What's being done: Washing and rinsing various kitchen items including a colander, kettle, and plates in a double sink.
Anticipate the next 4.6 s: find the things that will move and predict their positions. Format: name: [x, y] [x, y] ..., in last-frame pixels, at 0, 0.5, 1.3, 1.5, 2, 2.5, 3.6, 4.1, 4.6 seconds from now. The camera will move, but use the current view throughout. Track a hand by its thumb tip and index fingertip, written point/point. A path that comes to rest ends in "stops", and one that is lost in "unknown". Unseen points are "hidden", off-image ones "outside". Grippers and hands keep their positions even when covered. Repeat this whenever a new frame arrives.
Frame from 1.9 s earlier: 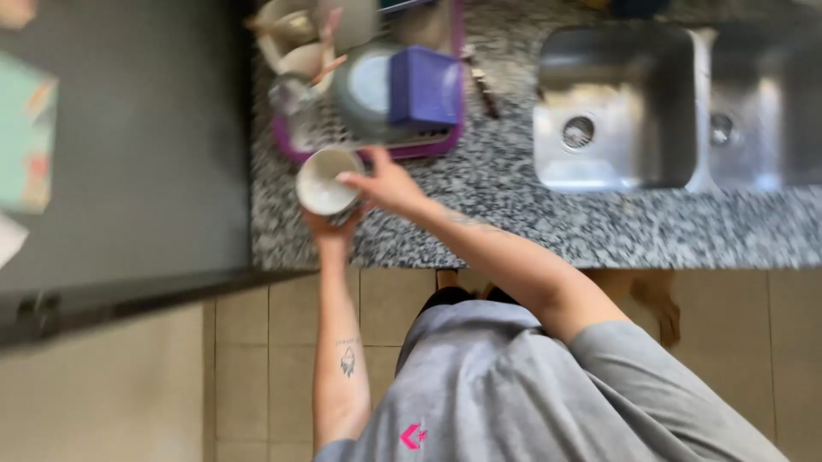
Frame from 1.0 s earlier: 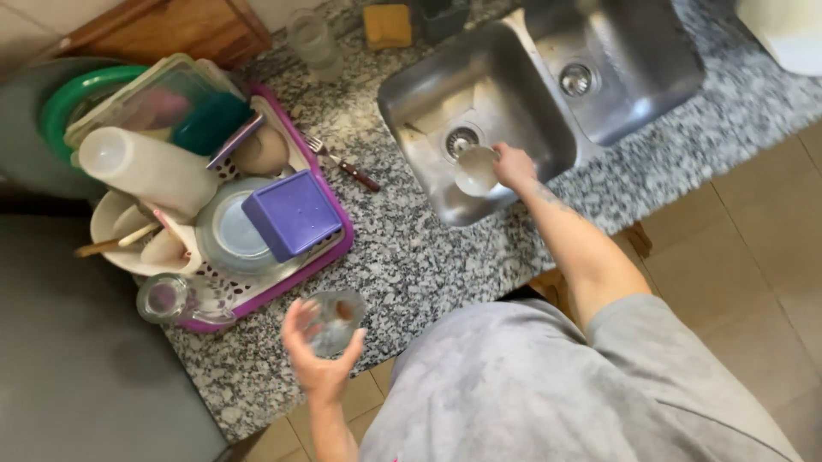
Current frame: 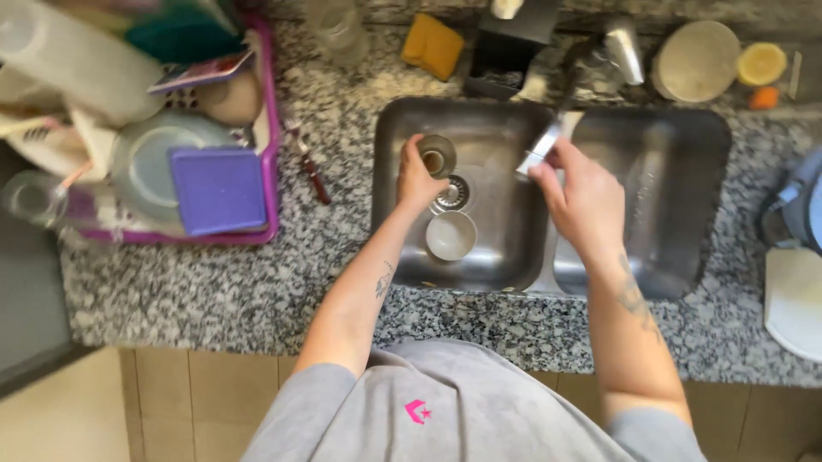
chrome swivel faucet: [552, 128] [532, 115] [545, 114] stops
white oval cutting board: [795, 302] [795, 302] [795, 302] [795, 302] [795, 302] [775, 301] [609, 193] stops
large black-handled knife: hidden outside outside outside outside outside outside outside [650, 227]
left hand: [444, 184]/[419, 135] [466, 180]/[442, 130] [461, 166]/[457, 175] [460, 168]/[460, 174] [475, 212]/[471, 198] [453, 251]/[457, 245] [522, 193]/[513, 182] [531, 181]/[523, 172] [557, 158]/[539, 143]
right hand: [528, 163]/[549, 148] [588, 58]/[614, 4] [496, 120]/[471, 149] [487, 126]/[477, 139] [492, 235]/[492, 215] [771, 316]/[740, 304] outside outside [673, 284]/[698, 254]

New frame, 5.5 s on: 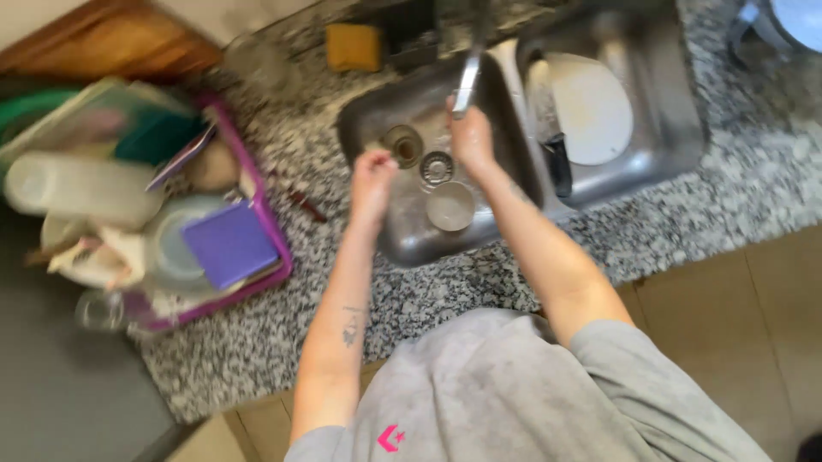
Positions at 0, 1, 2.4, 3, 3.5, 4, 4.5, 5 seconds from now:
yellow sponge: [352, 47] [422, 159] [433, 127] [414, 164] [419, 163] [431, 150] [446, 153] [463, 156]
fork with dark wooden handle: [299, 200] [299, 200] [258, 183] [396, 156] [406, 169] [414, 182] [421, 140] [444, 157]
left hand: [394, 161]/[387, 152] [400, 131]/[409, 131] [313, 200]/[283, 181] [391, 178]/[398, 183] [421, 176]/[420, 194] [413, 187]/[414, 169] [409, 155]/[435, 145] [446, 152]/[447, 148]
right hand: [449, 99]/[447, 125] [424, 156]/[433, 163] [423, 119]/[429, 107] [409, 133]/[401, 151] [404, 127]/[409, 149] [417, 117]/[432, 128] [428, 146]/[439, 139] [432, 145]/[447, 138]

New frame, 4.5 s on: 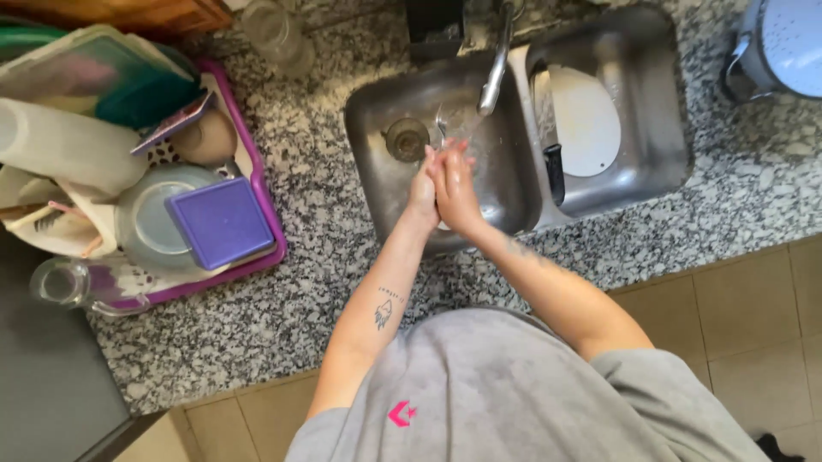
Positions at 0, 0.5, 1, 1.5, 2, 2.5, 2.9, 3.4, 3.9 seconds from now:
yellow sponge: [466, 147] [484, 152] [492, 147] [491, 152] [477, 153] [472, 168] [496, 181] [445, 134] hidden
fork with dark wooden handle: [442, 132] [463, 151] [472, 137] [474, 142] hidden hidden hidden hidden hidden
left hand: [429, 146]/[454, 138] [465, 147]/[466, 143] [479, 138]/[479, 133] [477, 128]/[475, 103] [469, 112]/[469, 109] [278, 181]/[274, 172] outside [227, 124]/[202, 96] [408, 174]/[394, 140]
right hand: [450, 138]/[461, 132] [456, 137]/[470, 132] [474, 118]/[478, 116] [476, 122]/[484, 126] [462, 136]/[470, 129] [468, 136]/[463, 148] [497, 148]/[490, 159] [446, 116]/[443, 100] [401, 143]/[411, 136]

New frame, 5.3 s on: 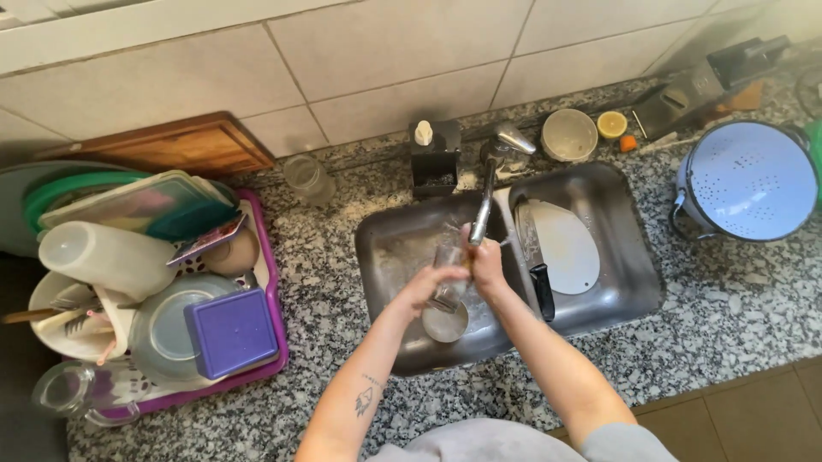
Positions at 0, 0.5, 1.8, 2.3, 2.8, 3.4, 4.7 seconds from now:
clear drinking glass: [448, 263] [450, 279] [426, 263] [428, 261] [428, 267] [429, 272] [443, 253]
yellow sponge: hidden hidden hidden hidden [446, 270] [451, 278] [450, 235]
left hand: [468, 270]/[462, 270] [481, 308]/[440, 266] [427, 232]/[400, 251] [416, 237]/[437, 258] [426, 284]/[431, 257] [433, 302]/[434, 261] [422, 232]/[431, 245]
right hand: [467, 233]/[468, 252] [433, 260]/[448, 273] [421, 286]/[409, 264] [418, 270]/[423, 267] [432, 242]/[441, 267] [433, 236]/[429, 261] [455, 274]/[440, 264]

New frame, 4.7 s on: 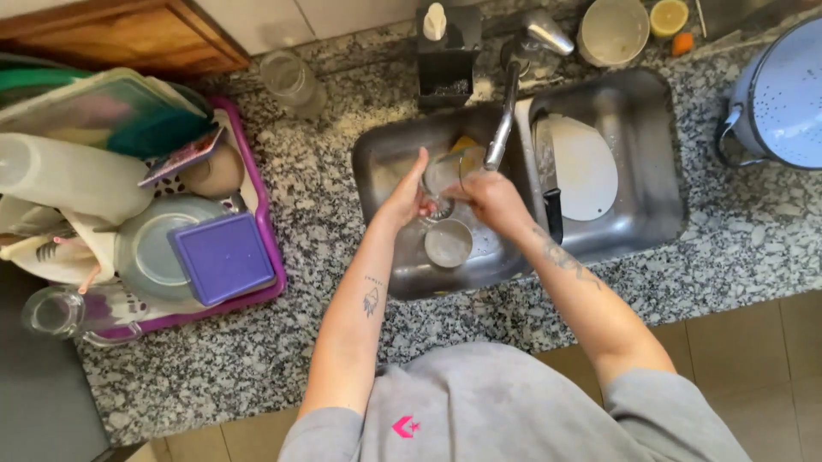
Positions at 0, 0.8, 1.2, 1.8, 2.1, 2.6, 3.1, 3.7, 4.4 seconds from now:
clear drinking glass: [452, 175] [466, 180] [457, 187] [470, 172] [465, 182] [455, 188] [475, 167] [452, 204] [445, 243]
left hand: [430, 150]/[439, 165] [429, 175]/[437, 184] [438, 173]/[441, 182] [419, 198]/[431, 207] [417, 197]/[434, 204] [434, 175]/[430, 181] [445, 251]/[427, 211] [450, 232]/[425, 211] [457, 272]/[426, 230]
right hand: [465, 198]/[449, 188] [469, 208]/[474, 208] [451, 207]/[443, 194] [472, 205]/[473, 202] [460, 213]/[459, 206] [447, 197]/[439, 194] [463, 200]/[474, 195] [453, 220]/[452, 211] [430, 272]/[439, 231]

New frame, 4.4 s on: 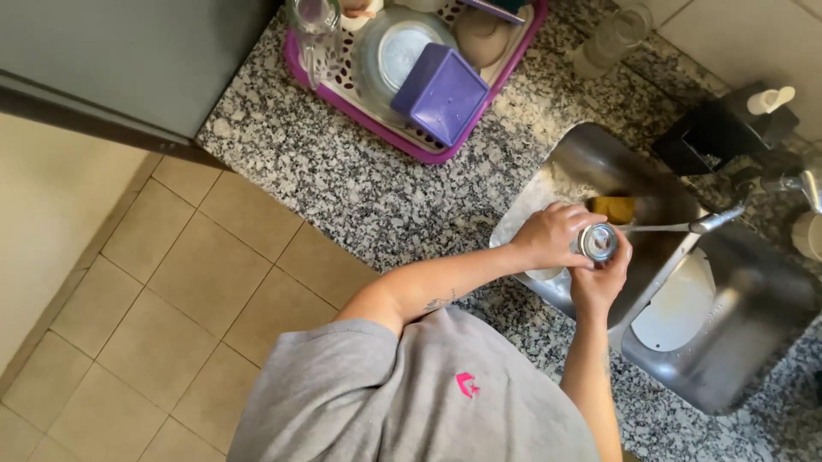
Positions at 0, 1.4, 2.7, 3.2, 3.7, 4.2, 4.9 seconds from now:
small white bowl: [543, 269] [543, 269] [543, 269] [546, 256] [613, 213] [602, 215] [628, 240]
clear drinking glass: [596, 241] [554, 53] hidden [506, 20] stops
beige bowl: [482, 37] outside outside [479, 4] stops
left hand: [586, 267]/[605, 218] [514, 1]/outside outside [579, 84]/[593, 64] [597, 233]/[619, 229] [620, 185]/[619, 188] [612, 218]/[609, 217]
right hand: [567, 249]/[615, 228] [529, 64]/[579, 19] [522, 52]/[546, 22] [559, 260]/[583, 255] [634, 232]/[639, 221] [650, 206]/[625, 208] [624, 262]/[622, 255]

